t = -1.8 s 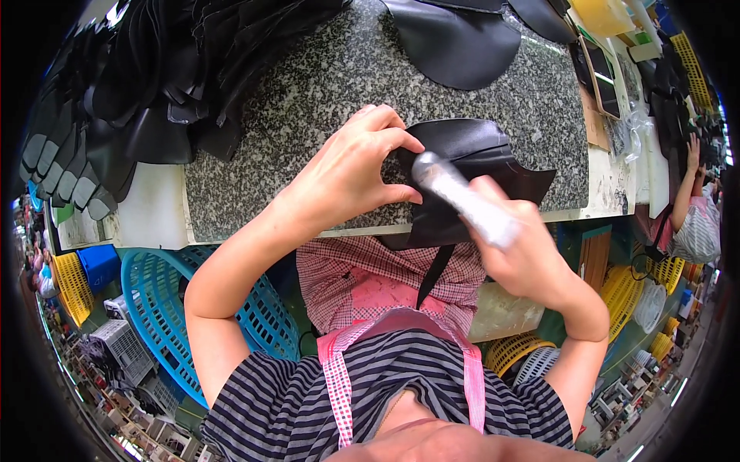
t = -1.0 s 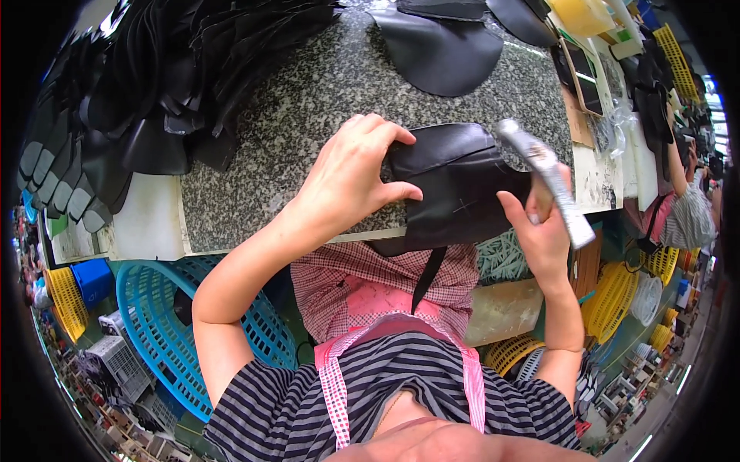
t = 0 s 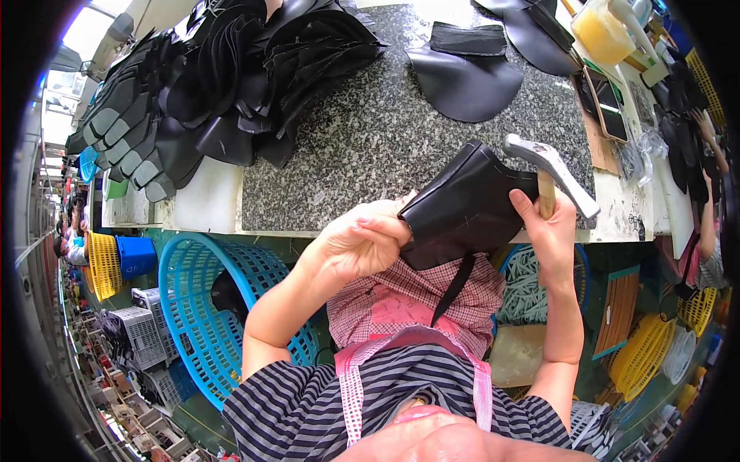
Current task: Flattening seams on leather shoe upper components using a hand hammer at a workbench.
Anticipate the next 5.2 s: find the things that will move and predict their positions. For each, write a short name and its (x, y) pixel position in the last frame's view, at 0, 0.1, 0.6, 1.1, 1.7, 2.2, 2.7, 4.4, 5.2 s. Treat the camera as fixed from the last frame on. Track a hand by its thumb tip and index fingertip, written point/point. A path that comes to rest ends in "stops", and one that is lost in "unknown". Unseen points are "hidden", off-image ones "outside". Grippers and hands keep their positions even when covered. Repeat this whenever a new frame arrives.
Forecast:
metal hammer with wooden handle: (548, 176) (542, 171) (525, 119) (465, 111) (492, 308) (513, 235) (538, 199) (493, 198) (489, 200)
black leather shoe upper: (465, 208) (463, 206) (208, 310) hidden hidden hidden hidden hidden hidden
black leather shoe upper: (466, 74) (466, 74) (466, 74) (464, 67) (454, 232) (440, 216) (437, 213) (434, 211) (427, 209)
left hand: (401, 203)/(403, 203) (395, 208)/(383, 209) (179, 324)/(168, 305) (179, 272)/(158, 259) (453, 187)/(463, 159) (448, 195)/(454, 177) (446, 192)/(450, 171) (416, 202)/(417, 187) (399, 200)/(403, 187)
right hand: (513, 191)/(526, 211) (510, 181)/(517, 170) (508, 137)/(520, 117) (485, 113)/(489, 108) (482, 317)/(475, 289) (508, 251)/(503, 243) (532, 218)/(530, 210) (502, 218)/(500, 207) (494, 220)/(491, 203)

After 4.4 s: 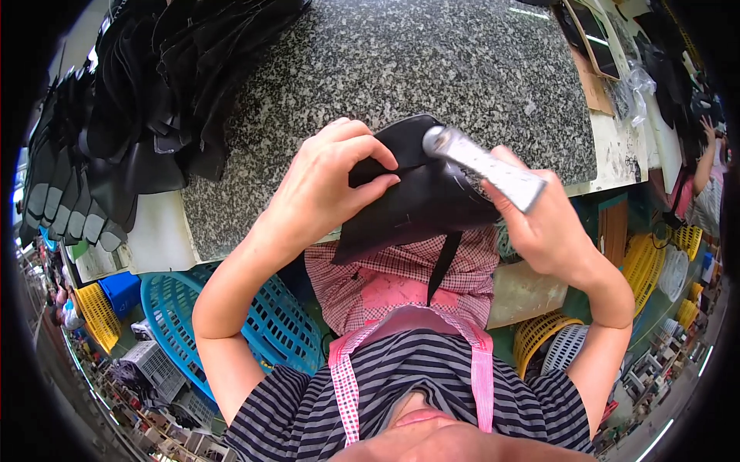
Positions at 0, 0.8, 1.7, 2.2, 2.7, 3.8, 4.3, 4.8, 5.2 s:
metal hammer with wooden handle: (483, 165) (481, 171) (477, 138) (480, 142) (459, 159) (474, 144) (475, 143) (443, 171) (498, 145)
black leather shoe upper: (414, 196) (404, 194) (452, 163) (456, 160) (457, 168) (447, 163) (449, 162) (453, 141) (440, 164)
left hand: (387, 181)/(385, 163) (365, 183)/(366, 167) (407, 159)/(406, 144) (394, 168)/(389, 148) (396, 166)/(386, 149) (389, 172)/(384, 144) (384, 170)/(379, 138) (385, 169)/(377, 136) (390, 178)/(377, 135)
right hand: (498, 189)/(494, 175) (491, 196)/(484, 175) (474, 161)/(464, 153) (480, 163)/(460, 142) (469, 174)/(470, 165) (468, 164)/(450, 145) (485, 167)/(470, 149) (453, 185)/(458, 175) (486, 186)/(474, 164)

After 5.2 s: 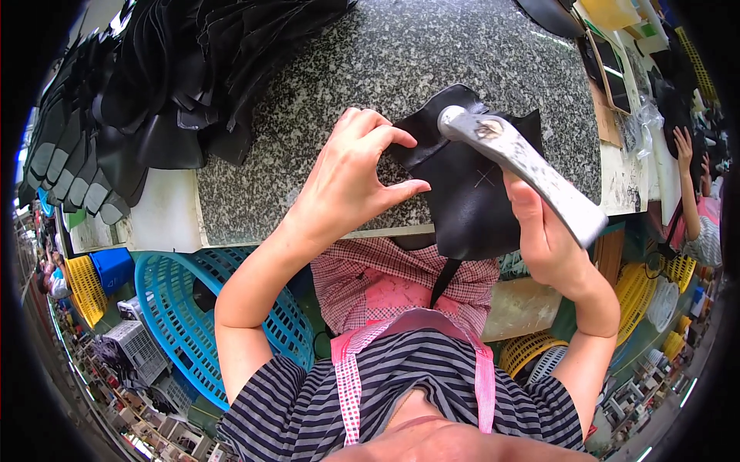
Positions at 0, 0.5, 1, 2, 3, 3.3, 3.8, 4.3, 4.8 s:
metal hammer with wooden handle: (520, 164) (454, 188) (473, 180) (529, 135) (481, 124) (526, 33) (487, 52) (486, 310) (511, 226)
black leather shoe upper: (465, 176) (473, 154) (483, 155) (443, 223) (235, 280) (213, 346) hidden hidden hidden
black leather shoe upper: (549, 16) (549, 16) (549, 16) (549, 16) (549, 16) (559, 0) (526, 8) (483, 218) (472, 221)
left hand: (413, 184)/(407, 141) (415, 189)/(408, 136) (414, 193)/(412, 136) (429, 125)/(452, 156) (198, 257)/(217, 237) (200, 336)/(193, 329) (160, 276)/(150, 260) (443, 177)/(453, 125) (435, 181)/(437, 172)
right hand: (505, 201)/(497, 179) (465, 199)/(475, 189) (482, 203)/(472, 189) (489, 163)/(500, 166) (481, 129)/(483, 103) (522, 36)/(539, 19) (505, 49)/(505, 53) (478, 306)/(473, 285) (508, 245)/(503, 229)

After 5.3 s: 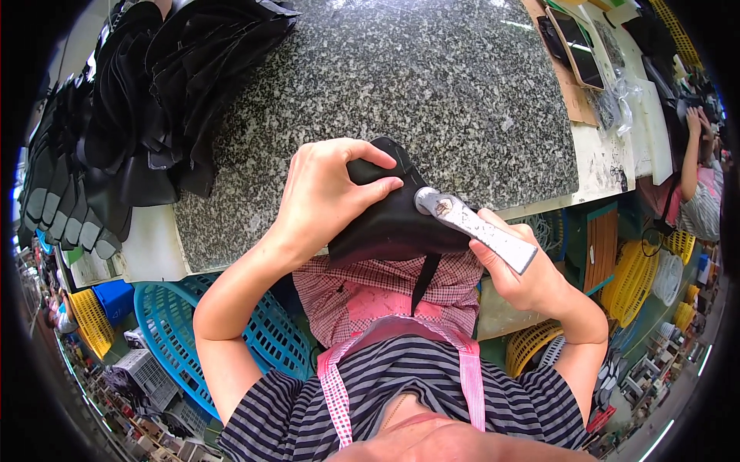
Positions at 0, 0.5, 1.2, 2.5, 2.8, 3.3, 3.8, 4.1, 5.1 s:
metal hammer with wooden handle: (474, 226) (493, 181) (460, 170) (433, 186) (430, 199) (430, 212) (427, 210) (409, 227) (479, 187)
black leather shoe upper: (393, 219) (402, 217) (399, 212) (378, 223) (375, 226) (367, 222) (366, 225) (359, 227) (439, 205)
left hand: (393, 182)/(385, 163) (389, 182)/(375, 163) (372, 204)/(366, 174) (358, 218)/(353, 199) (359, 219)/(354, 203) (343, 226)/(348, 213) (344, 217)/(341, 200) (347, 219)/(340, 203) (390, 197)/(390, 181)
right hand: (470, 253)/(463, 232) (489, 206)/(482, 198) (464, 189)/(466, 187) (442, 208)/(449, 201) (446, 225)/(446, 217) (428, 232)/(430, 222) (427, 227)/(427, 215) (425, 234)/(433, 224) (469, 203)/(459, 184)

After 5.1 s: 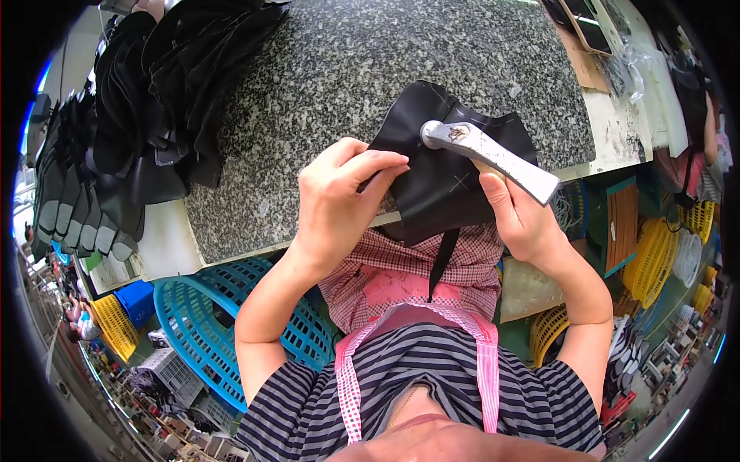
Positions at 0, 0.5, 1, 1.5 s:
left hand: (399, 172)/(398, 156) (393, 170)/(389, 149) (398, 171)/(391, 148) (380, 160)/(385, 147)
right hand: (481, 173)/(469, 154) (484, 170)/(481, 166) (493, 190)/(485, 168) (468, 174)/(464, 167)

